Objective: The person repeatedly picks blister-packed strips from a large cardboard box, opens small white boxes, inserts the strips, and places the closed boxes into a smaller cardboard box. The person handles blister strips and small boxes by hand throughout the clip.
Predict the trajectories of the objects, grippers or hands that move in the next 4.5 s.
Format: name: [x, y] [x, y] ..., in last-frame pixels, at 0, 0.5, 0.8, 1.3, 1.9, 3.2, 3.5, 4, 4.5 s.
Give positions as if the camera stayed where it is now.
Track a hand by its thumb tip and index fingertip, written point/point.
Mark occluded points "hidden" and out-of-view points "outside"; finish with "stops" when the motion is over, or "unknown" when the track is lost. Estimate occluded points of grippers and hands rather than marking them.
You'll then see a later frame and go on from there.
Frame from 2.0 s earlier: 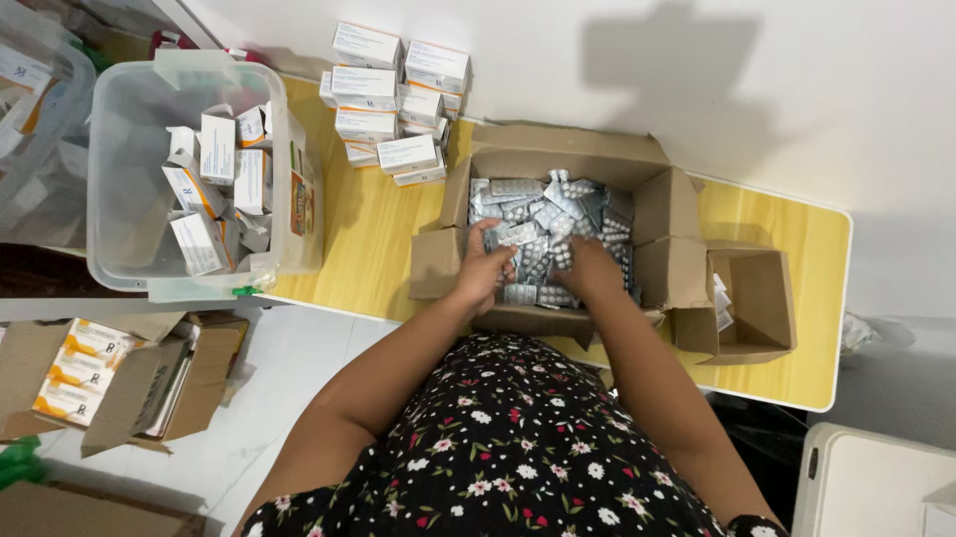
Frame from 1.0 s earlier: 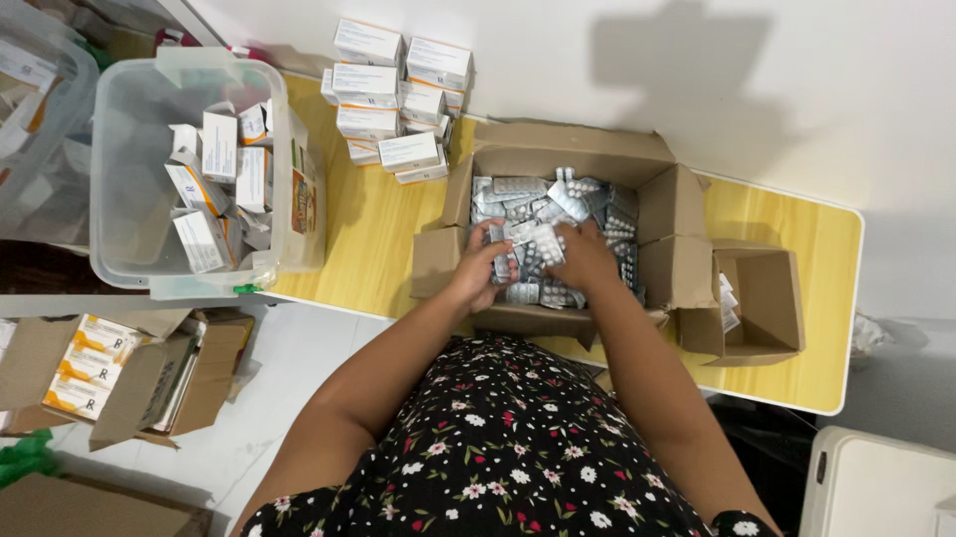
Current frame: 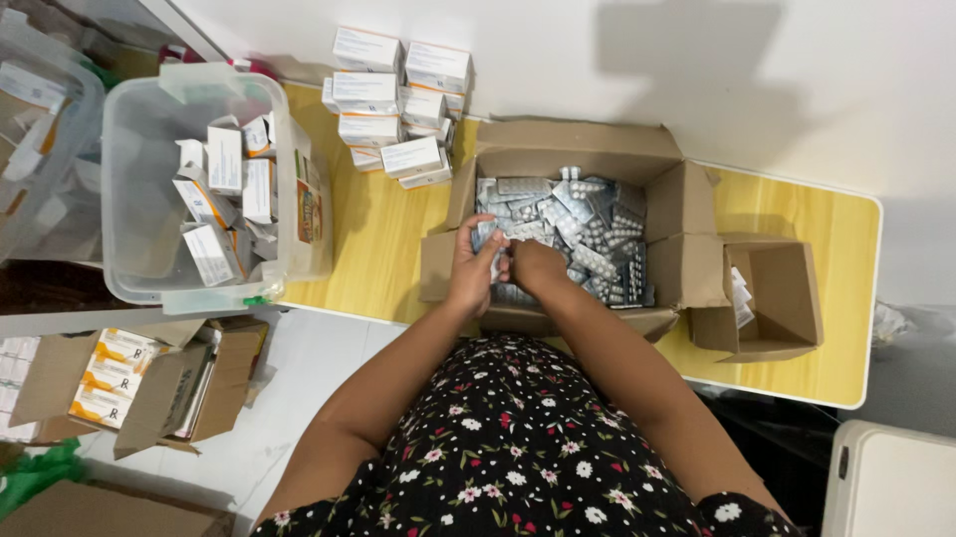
stack of silver blister strips: [488, 243] [496, 250] [496, 260] [501, 258] [502, 246] [490, 260] [488, 274] [483, 263] [491, 273]
left hand: [500, 233]/[491, 216] [504, 238]/[499, 224] [503, 235]/[505, 229] [511, 245]/[504, 224] [519, 242]/[517, 226] [490, 238]/[493, 223] [501, 276]/[498, 235] [498, 266]/[488, 227] [508, 274]/[503, 237]
right hand: [506, 258]/[508, 269] [514, 272]/[510, 267] [579, 260]/[585, 248] [522, 241]/[540, 229] [519, 244]/[526, 236] [513, 265]/[512, 263] [513, 231]/[512, 224] [539, 239]/[536, 231] [570, 219]/[592, 199]

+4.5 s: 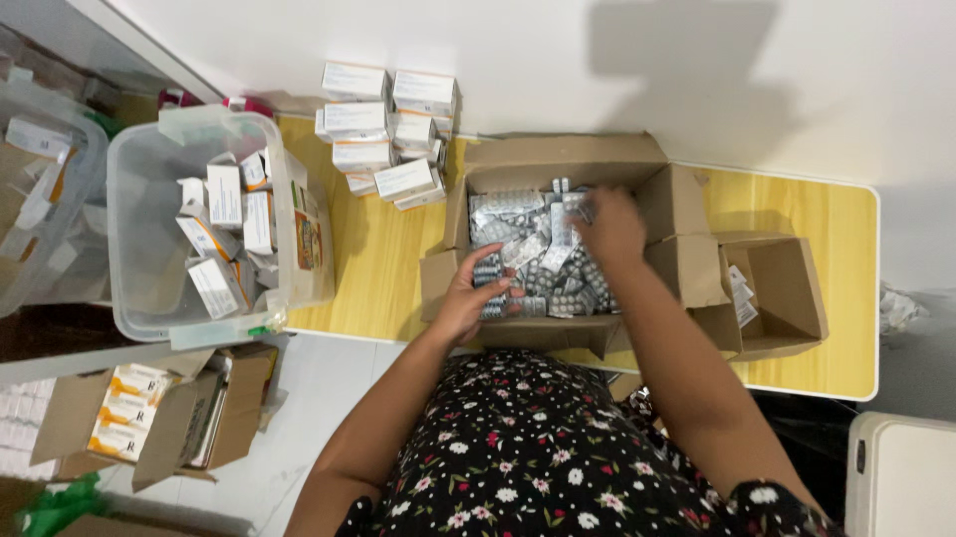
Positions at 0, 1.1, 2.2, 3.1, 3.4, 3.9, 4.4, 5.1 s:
stack of silver blister strips: [490, 283] [517, 280] [528, 283] [456, 291] [461, 306] [454, 299] [467, 267] [471, 321]
small white medicine box with orange stripe: [215, 288] [215, 288] [215, 288] [215, 288] [215, 288] [215, 288] [215, 288] [321, 208]
folded white paper leaflet: hidden [738, 294] [793, 264] hidden hidden hidden hidden hidden
left hand: [506, 284]/[500, 248] [527, 273]/[521, 247] [542, 276]/[538, 245] [469, 294]/[445, 251] [480, 317]/[450, 253] [473, 325]/[409, 253] [342, 244]/[318, 215] [306, 240]/[285, 216]
right hand: [565, 226]/[586, 205] [748, 281]/[764, 271] [805, 275]/[840, 259] [476, 328]/[485, 241] [460, 350]/[447, 257] [437, 307]/[432, 283] [459, 243]/[460, 237] [449, 330]/[427, 267]

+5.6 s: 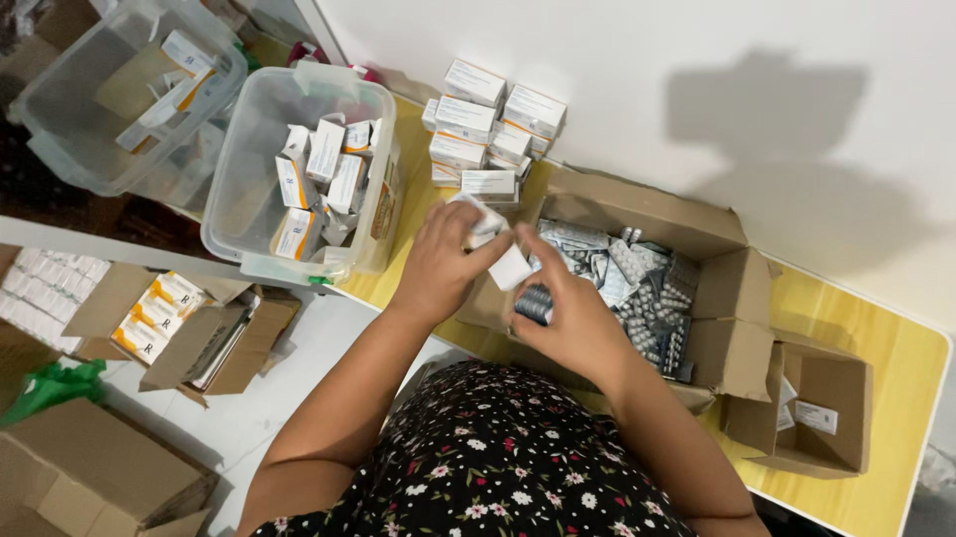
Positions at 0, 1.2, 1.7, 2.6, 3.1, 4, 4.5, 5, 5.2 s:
stack of silver blister strips: [535, 304] [647, 244] [593, 341] [555, 288] [576, 312] [550, 312] [576, 301] hidden hidden
small white medicine box with orange stripe: [490, 239] [555, 293] [545, 331] [545, 323] [544, 331] [538, 328] [568, 307] stops
left hand: [482, 255]/[508, 234] [523, 298]/[529, 282] [530, 338]/[536, 296] [540, 344]/[525, 278] [534, 352]/[526, 278] [530, 326]/[506, 275] [545, 329]/[549, 295] [540, 321]/[549, 300] [542, 325]/[546, 311]
right hand: [514, 323]/[520, 236] [635, 216]/[646, 213] [569, 334]/[580, 328] [530, 286]/[536, 267] [579, 294]/[597, 285] [548, 372]/[522, 278] [604, 304]/[599, 290] [583, 328]/[593, 303] [586, 308]/[588, 293]

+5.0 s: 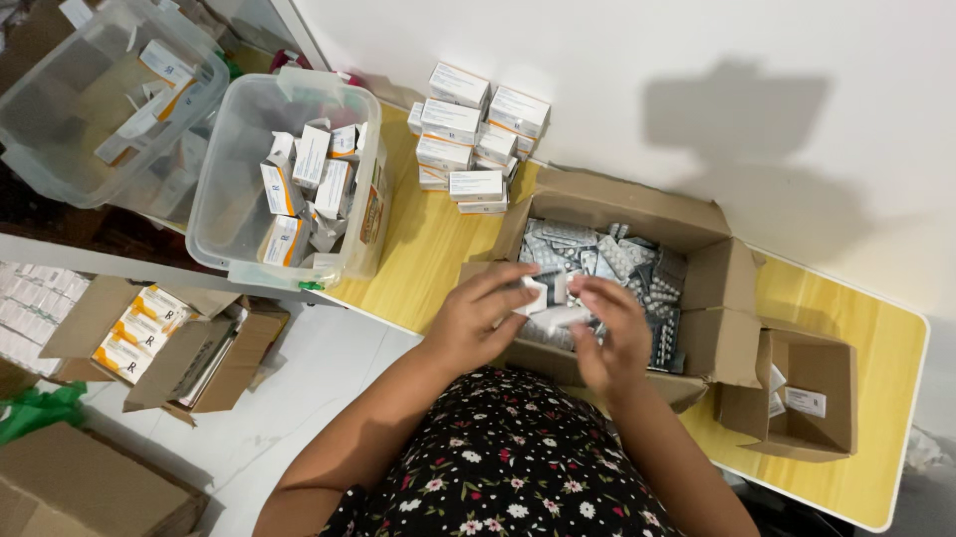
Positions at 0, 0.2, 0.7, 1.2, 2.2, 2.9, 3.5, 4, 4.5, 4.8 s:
small white medicine box with orange stripe: [553, 303] [552, 301] [544, 301] [488, 142] [513, 94] stops
second stack of silver blister strips: hidden hidden hidden hidden hidden [568, 279] [521, 287] [526, 287] [549, 285] [559, 289]
left hand: [524, 315]/[532, 294] [527, 318]/[529, 305] [525, 321]/[533, 299] [482, 176]/[508, 158] [554, 265]/[556, 248] [564, 263]/[563, 256] [528, 264]/[532, 251] [538, 281]/[535, 255] [559, 273]/[568, 263] [578, 298]/[577, 271]
right hand: [566, 319]/[574, 293] [569, 299]/[570, 284] [559, 287]/[559, 281] [554, 302]/[556, 281] [572, 336]/[581, 289] [577, 279]/[580, 273] [556, 315]/[550, 263] [605, 287]/[602, 266] [587, 301]/[574, 283] [583, 296]/[584, 273]

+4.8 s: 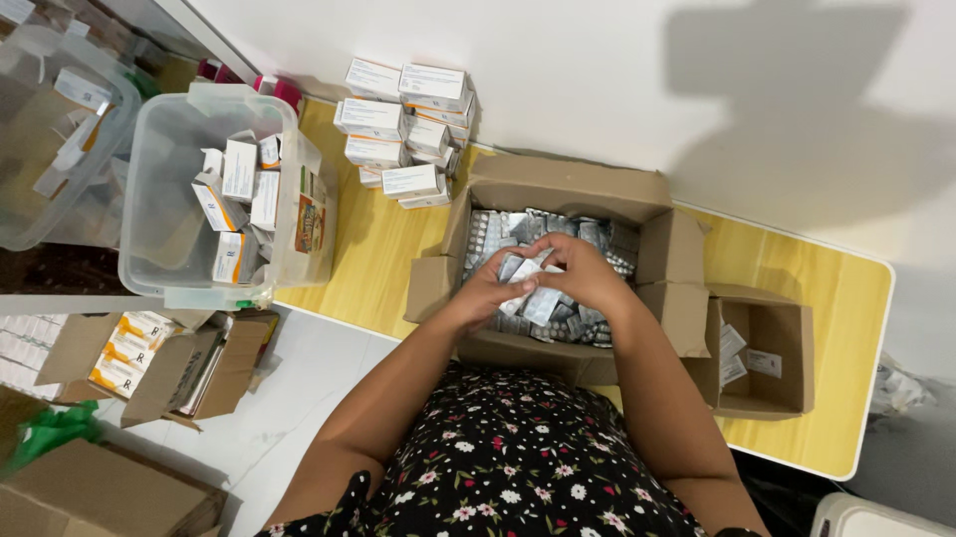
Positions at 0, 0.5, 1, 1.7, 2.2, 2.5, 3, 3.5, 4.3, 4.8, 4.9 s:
second stack of silver blister strips: [512, 274] [508, 262] [458, 246] [479, 259] [425, 246] [454, 261] [434, 261] [431, 255] [452, 259] [449, 268] [449, 267]
left hand: [531, 281]/[529, 253] [529, 277]/[521, 237] [484, 262]/[463, 215] [492, 268]/[483, 232] [452, 247]/[439, 227] [460, 241]/[460, 221] [446, 249]/[445, 235] [451, 257]/[437, 226] [460, 246]/[460, 223] [459, 255]/[448, 221] [457, 251]/[450, 223]
right hand: [535, 279]/[535, 255] [541, 264]/[540, 248] [501, 253]/[511, 223] [501, 242]/[499, 231] [492, 261]/[494, 252] [474, 234]/[477, 224] [479, 233]/[486, 219] [486, 216]/[484, 214] [492, 218]/[487, 215] [498, 254]/[509, 231] [509, 272]/[515, 241]

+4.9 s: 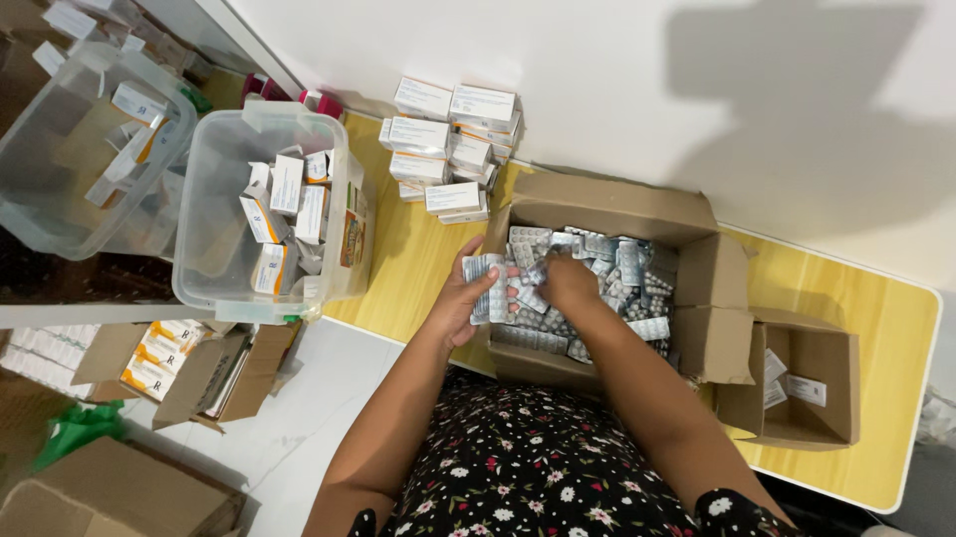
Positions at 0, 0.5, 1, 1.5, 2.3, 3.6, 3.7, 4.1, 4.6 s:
second stack of silver blister strips: [485, 288] [533, 299] [625, 325] [649, 336] [634, 332] [561, 306] [554, 305] [535, 303] [585, 303]
folded white paper leaflet: hidden hidden hidden [794, 385] [844, 401] hidden hidden hidden hidden
left hand: [495, 274]/[487, 244] [551, 277]/[553, 270] [643, 322]/[639, 293] [670, 342]/[671, 321] [658, 335]/[656, 310] [570, 339]/[545, 257] [557, 336]/[530, 257] [534, 323]/[501, 247] [331, 189]/[313, 148]
right hand: [540, 293]/[547, 262] [574, 301]/[578, 295] [601, 362]/[668, 280] [810, 373]/[817, 363] [854, 411]/[874, 421] [565, 311]/[578, 271] [545, 313]/[546, 278] [541, 287]/[544, 274] [605, 276]/[608, 265]

